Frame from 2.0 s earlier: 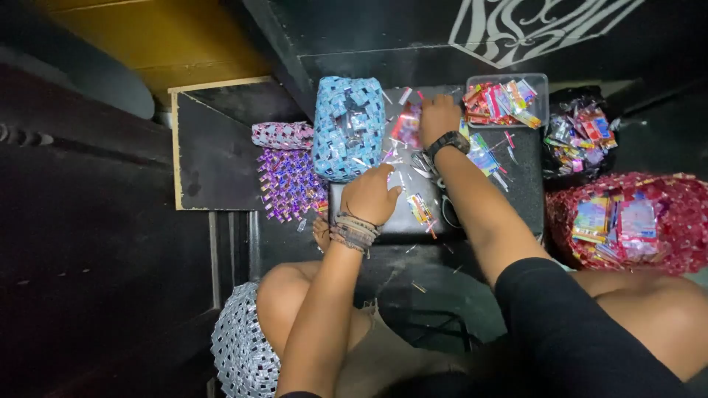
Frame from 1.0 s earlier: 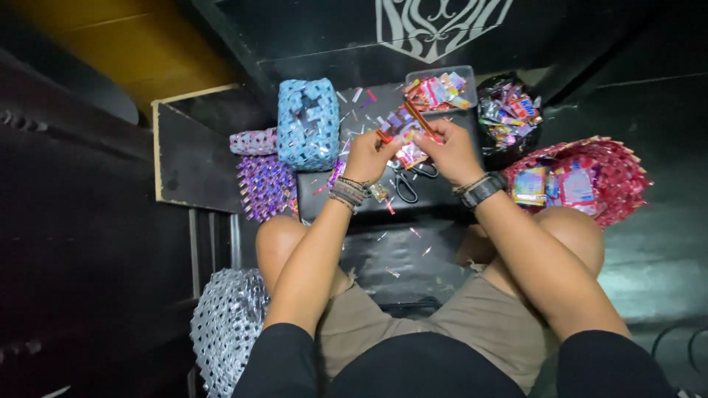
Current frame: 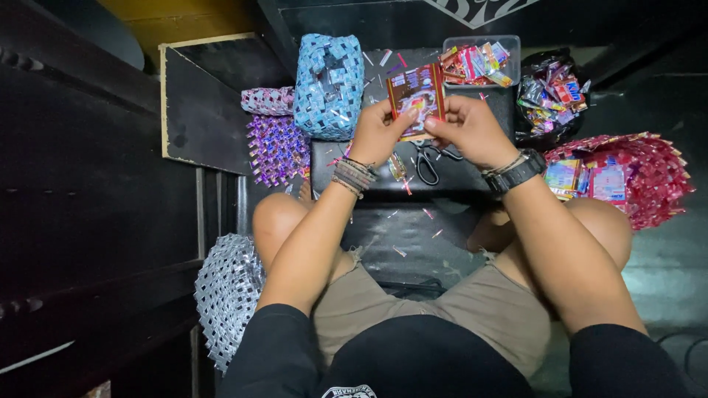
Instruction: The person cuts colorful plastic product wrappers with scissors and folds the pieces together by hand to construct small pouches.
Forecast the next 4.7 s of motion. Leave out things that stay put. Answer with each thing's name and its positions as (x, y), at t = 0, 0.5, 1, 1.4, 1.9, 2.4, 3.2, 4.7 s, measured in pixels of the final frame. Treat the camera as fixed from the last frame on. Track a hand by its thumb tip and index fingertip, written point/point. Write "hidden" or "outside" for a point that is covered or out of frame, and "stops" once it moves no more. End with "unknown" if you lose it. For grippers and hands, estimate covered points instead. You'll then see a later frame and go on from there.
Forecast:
red plastic sachet wrapper: (417, 99) (410, 128) (430, 122) (431, 133) (403, 106) (410, 107) (405, 111) (413, 124)
black-handled scissors: (427, 157) (427, 157) (427, 157) (427, 157) (427, 157) (430, 155) (484, 129) (482, 137)
left hand: (418, 107)/(414, 113) (407, 110)/(407, 120) (428, 123)/(424, 119) (426, 127)/(426, 126) (393, 101)/(392, 100) (402, 108)/(399, 89) (401, 96)/(404, 98) (410, 108)/(411, 110)
right hand: (424, 123)/(431, 118) (433, 117)/(423, 119) (473, 103)/(453, 88) (440, 116)/(446, 110) (453, 136)/(456, 131) (434, 172)/(442, 143) (487, 151)/(475, 122) (483, 158)/(471, 131)

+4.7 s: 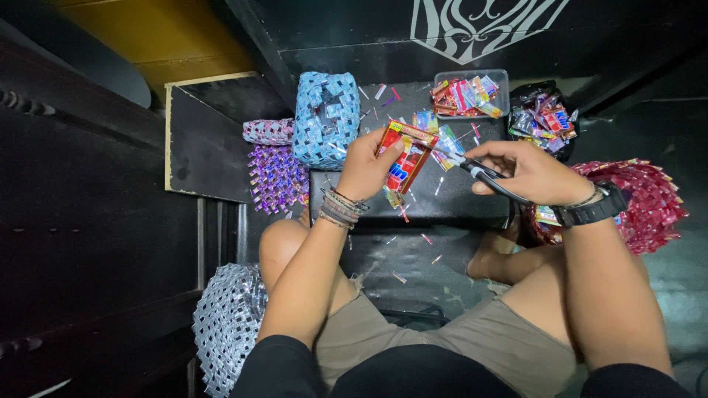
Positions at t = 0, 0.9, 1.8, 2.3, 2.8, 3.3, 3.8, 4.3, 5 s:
red plastic sachet wrapper: (406, 158) (413, 171) (416, 169) (420, 170) (402, 149) (395, 140) (396, 138) (423, 154) (426, 162)
black-handled scissors: (473, 168) (463, 169) (463, 163) (456, 163) (454, 161) (434, 187) (435, 184) (456, 192) (456, 192)
left hand: (403, 143)/(404, 145) (412, 153)/(410, 162) (412, 148)/(417, 152) (417, 151)/(421, 153) (393, 132)/(397, 131) (394, 135)/(386, 130) (401, 129)/(395, 131) (427, 145)/(413, 164) (430, 149)/(409, 168)
right hand: (474, 191)/(462, 164) (467, 195)/(459, 167) (460, 190)/(455, 160) (457, 189)/(453, 161) (447, 173)/(451, 154) (437, 200)/(445, 172) (432, 171)/(440, 159) (434, 156)/(441, 153) (433, 161)/(437, 159)

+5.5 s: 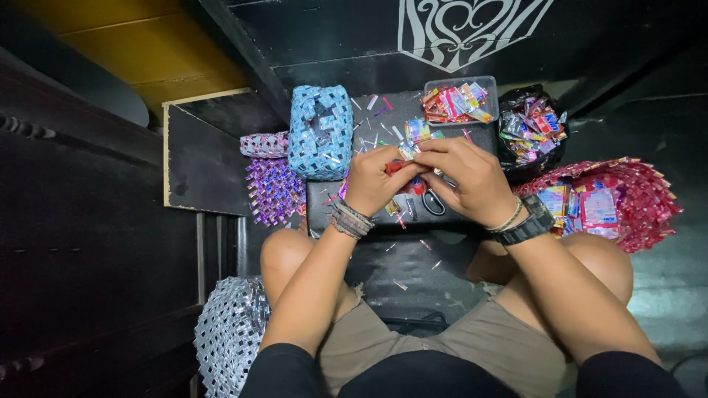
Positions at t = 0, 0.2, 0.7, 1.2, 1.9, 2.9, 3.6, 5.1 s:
red plastic sachet wrapper: (405, 168) (405, 167) (426, 152) (431, 141) (439, 133) (413, 144) (427, 169) (423, 165)
left hand: (422, 164)/(398, 171) (420, 167)/(395, 173) (388, 137)/(391, 135) (406, 148)/(404, 148) (410, 151)/(402, 141) (394, 149)/(412, 153) (398, 151)/(405, 139) (396, 153)/(406, 149)
right hand: (422, 171)/(412, 159) (423, 169)/(415, 165) (447, 139)/(450, 144) (453, 131)/(451, 140) (441, 144)/(436, 156) (429, 159)/(420, 167) (439, 159)/(437, 172) (436, 155)/(427, 149)

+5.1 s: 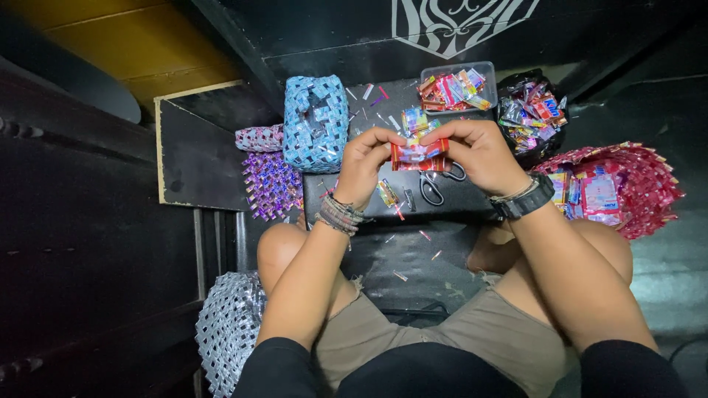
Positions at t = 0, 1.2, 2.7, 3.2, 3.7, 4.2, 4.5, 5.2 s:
red plastic sachet wrapper: (419, 155) (418, 146) (417, 145) (418, 148) (420, 146) (424, 144) stops
left hand: (392, 143)/(402, 139) (418, 151)/(417, 145) (414, 148)/(412, 144) (406, 139)/(413, 147) (411, 144)/(414, 150) (410, 144)/(413, 146) (412, 138)/(419, 142) (413, 145)/(420, 152)
right hand: (432, 144)/(424, 138) (424, 143)/(425, 143) (427, 138)/(433, 144) (429, 129)/(433, 144) (434, 126)/(434, 146) (419, 139)/(425, 142) (431, 126)/(433, 136) (422, 135)/(427, 141)

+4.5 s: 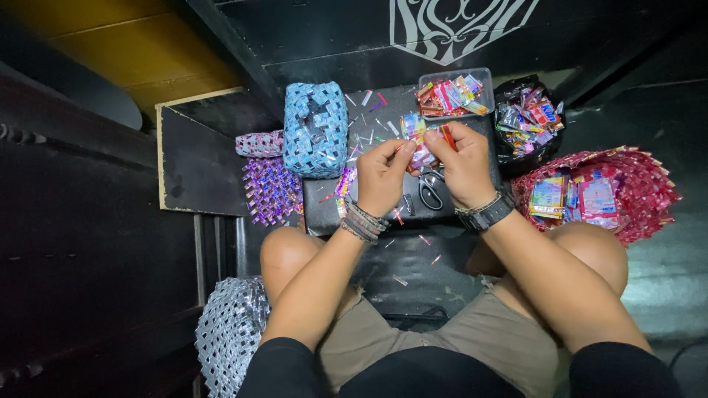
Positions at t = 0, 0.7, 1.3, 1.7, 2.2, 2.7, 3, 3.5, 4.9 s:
red plastic sachet wrapper: (425, 148) (424, 147) (422, 156) (420, 150) (426, 154) (405, 151) (403, 152) (413, 150) (413, 151)
left hand: (410, 143)/(417, 148) (411, 150)/(418, 158) (403, 151)/(413, 163) (410, 150)/(414, 157) (415, 151)/(407, 173) (382, 143)/(387, 163) (381, 141)/(399, 159) (406, 151)/(401, 159) (403, 150)/(403, 156)
right hand: (428, 131)/(431, 142) (420, 141)/(425, 147) (438, 130)/(435, 151) (416, 141)/(419, 147) (437, 127)/(439, 150) (436, 158)/(427, 111) (418, 157)/(414, 149) (413, 153)/(416, 159) (434, 132)/(422, 139)

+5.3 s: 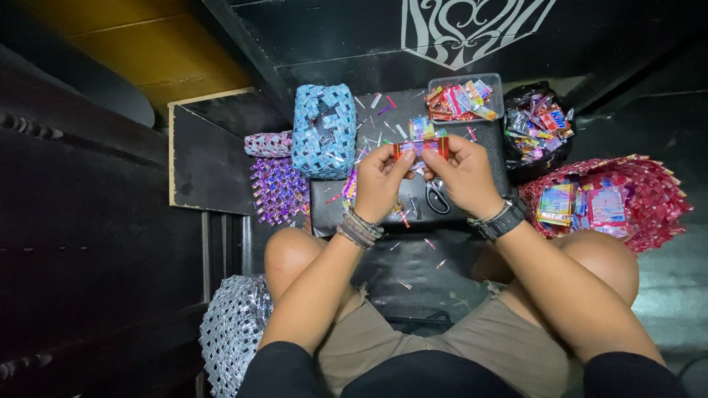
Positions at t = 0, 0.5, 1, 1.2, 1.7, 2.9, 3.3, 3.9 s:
left hand: (414, 152)/(414, 155) (413, 154)/(408, 169) (416, 146)/(416, 160) (424, 152)/(419, 162) (411, 144)/(415, 160) (410, 148)/(413, 152) stops
right hand: (423, 151)/(425, 153) (424, 148)/(425, 153) (426, 143)/(429, 152) (423, 142)/(426, 152) (426, 137)/(424, 149) (430, 137)/(429, 149) (425, 144)/(420, 150) (417, 150)/(418, 150)

